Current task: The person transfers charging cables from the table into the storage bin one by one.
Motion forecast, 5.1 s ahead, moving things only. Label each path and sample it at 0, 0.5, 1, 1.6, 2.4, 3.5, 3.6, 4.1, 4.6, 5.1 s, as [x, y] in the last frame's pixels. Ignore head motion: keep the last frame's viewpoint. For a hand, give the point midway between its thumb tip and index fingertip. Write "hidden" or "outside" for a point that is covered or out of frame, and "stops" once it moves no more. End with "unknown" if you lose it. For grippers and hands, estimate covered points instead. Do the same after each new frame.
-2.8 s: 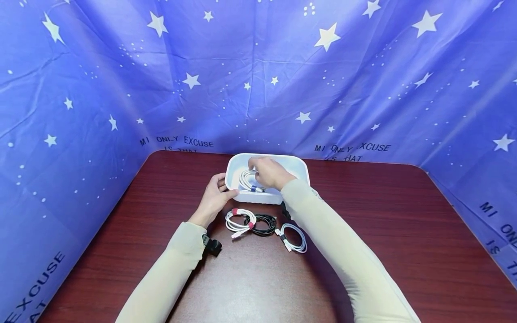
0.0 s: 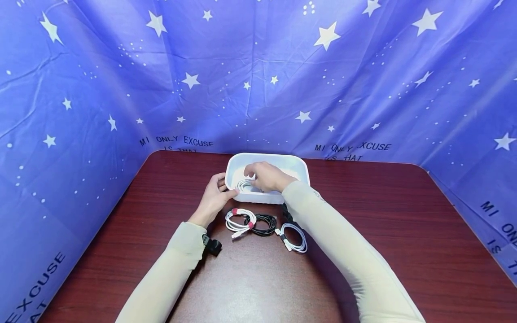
right hand: [255, 180] [257, 178] [257, 184] [262, 190] [274, 197] [289, 214] [290, 215] [293, 224] [298, 230] [302, 231]

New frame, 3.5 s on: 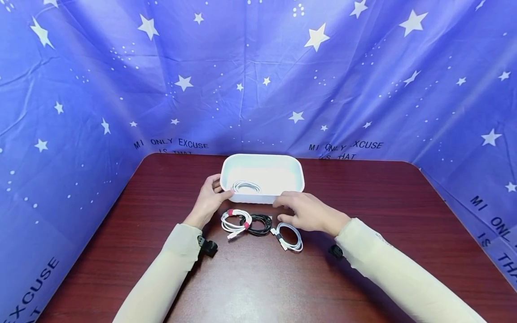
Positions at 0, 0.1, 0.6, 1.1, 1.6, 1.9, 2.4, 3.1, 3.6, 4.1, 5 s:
coiled white cable with black tie: [288, 237] [288, 237] [288, 237] [288, 237] [291, 237] [293, 236] [293, 235] [293, 234] [293, 233] [290, 229] [282, 213]
right hand: [283, 213] [285, 214] [289, 223] [293, 229] [297, 230] [298, 231] [297, 230] [297, 228] [296, 226] [293, 222] [286, 204]

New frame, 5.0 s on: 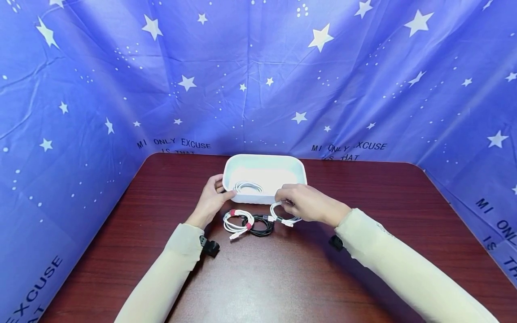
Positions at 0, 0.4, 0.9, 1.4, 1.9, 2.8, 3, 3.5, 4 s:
coiled white cable with black tie: [284, 214] [278, 203] [274, 194] [269, 184] [265, 177] [259, 170] [258, 170] [256, 168] [254, 170]
right hand: [289, 205] [282, 195] [277, 187] [275, 177] [273, 171] [266, 162] [265, 162] [262, 159] [259, 162]

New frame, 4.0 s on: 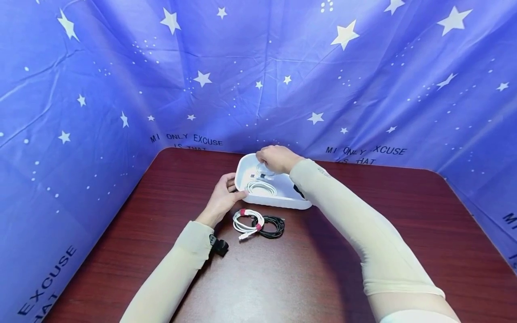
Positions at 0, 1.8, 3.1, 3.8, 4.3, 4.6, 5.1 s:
right hand: [272, 162] [272, 167] [276, 167] [282, 174] [280, 184] [279, 190] [277, 196]

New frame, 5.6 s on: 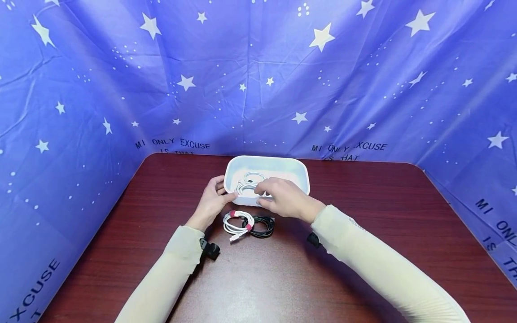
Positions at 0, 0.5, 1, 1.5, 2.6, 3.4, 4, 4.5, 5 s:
right hand: [263, 199] [258, 206] [254, 213] [249, 217] [247, 220] [247, 219] [248, 216] stops

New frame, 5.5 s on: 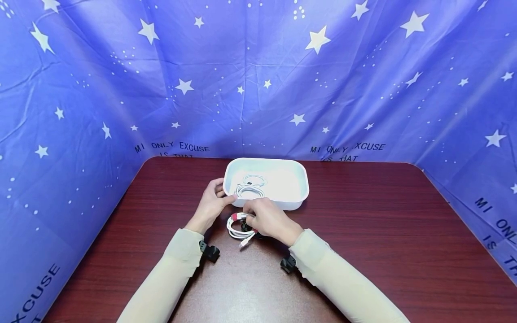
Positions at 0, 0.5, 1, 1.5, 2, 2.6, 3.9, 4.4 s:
coiled white cable with red ties: [242, 227] [245, 224] [251, 217] [261, 204] [271, 191] [277, 180] [280, 190] [281, 192]
right hand: [253, 218] [256, 216] [262, 208] [271, 194] [281, 182] [290, 172] [290, 185] [295, 187]

